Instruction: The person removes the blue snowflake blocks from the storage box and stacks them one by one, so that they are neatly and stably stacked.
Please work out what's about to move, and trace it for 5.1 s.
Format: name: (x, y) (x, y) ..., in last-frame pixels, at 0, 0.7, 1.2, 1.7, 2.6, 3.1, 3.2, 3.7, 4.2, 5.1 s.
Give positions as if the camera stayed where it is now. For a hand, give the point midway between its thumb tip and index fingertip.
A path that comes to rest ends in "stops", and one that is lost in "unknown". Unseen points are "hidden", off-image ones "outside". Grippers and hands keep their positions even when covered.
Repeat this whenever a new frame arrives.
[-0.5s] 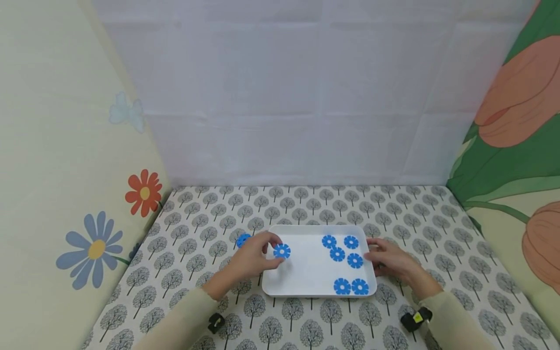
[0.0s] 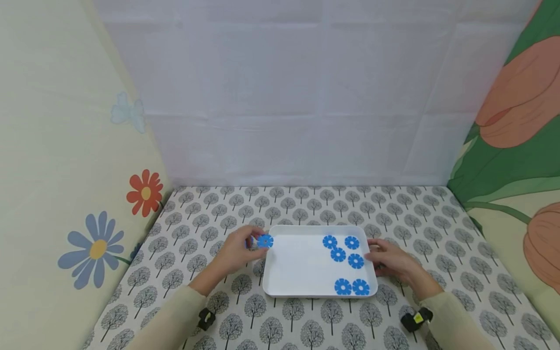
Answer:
blue snowflake block: (265, 241) (250, 237) (245, 238) stops
left hand: (249, 241) (234, 237) (229, 238) (229, 238) (229, 238) (233, 233) (237, 232) (274, 243) (298, 257) (316, 271)

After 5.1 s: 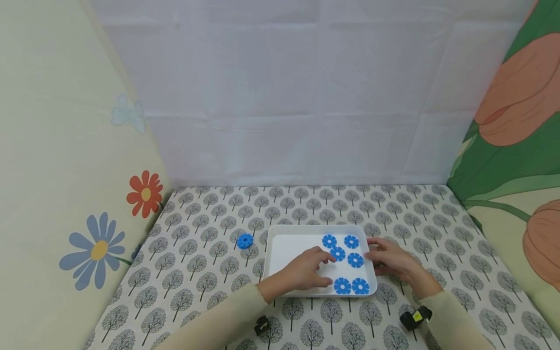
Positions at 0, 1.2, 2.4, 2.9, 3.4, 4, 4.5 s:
blue snowflake block: (342, 286) (342, 286) (342, 286) (342, 286) (341, 285) (337, 281) (327, 268)
left hand: (315, 271) (323, 285) (323, 285) (322, 285) (322, 285) (320, 279) (309, 267)

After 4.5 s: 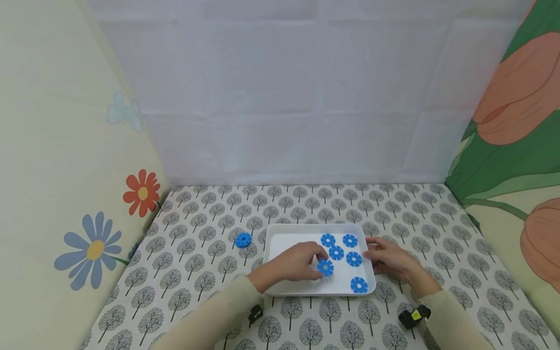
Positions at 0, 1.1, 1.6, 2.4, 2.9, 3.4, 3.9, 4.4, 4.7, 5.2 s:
blue snowflake block: (326, 267) (295, 251) (271, 236) (244, 234) stops
left hand: (307, 267) (278, 251) (254, 236) (227, 232) (225, 236) (225, 238) (226, 236) (241, 225) (261, 229) (292, 238)

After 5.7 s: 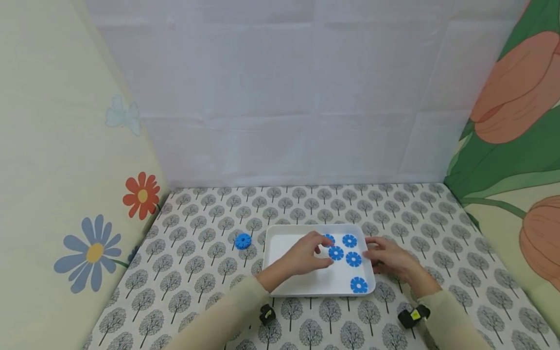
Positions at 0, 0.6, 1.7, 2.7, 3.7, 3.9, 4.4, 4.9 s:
blue snowflake block: (359, 285) (359, 285) (359, 285) (351, 274) (309, 250) (301, 247) (274, 238) (252, 232)
left hand: (315, 252) (334, 267) (341, 283) (333, 272) (291, 251) (284, 248) (257, 239) (235, 233)

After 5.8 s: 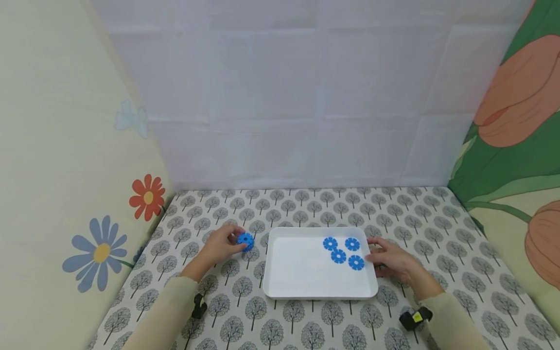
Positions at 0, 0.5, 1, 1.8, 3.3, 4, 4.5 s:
left hand: (229, 238) (229, 239) (230, 239) (256, 228) (311, 250) (318, 256) (319, 257)

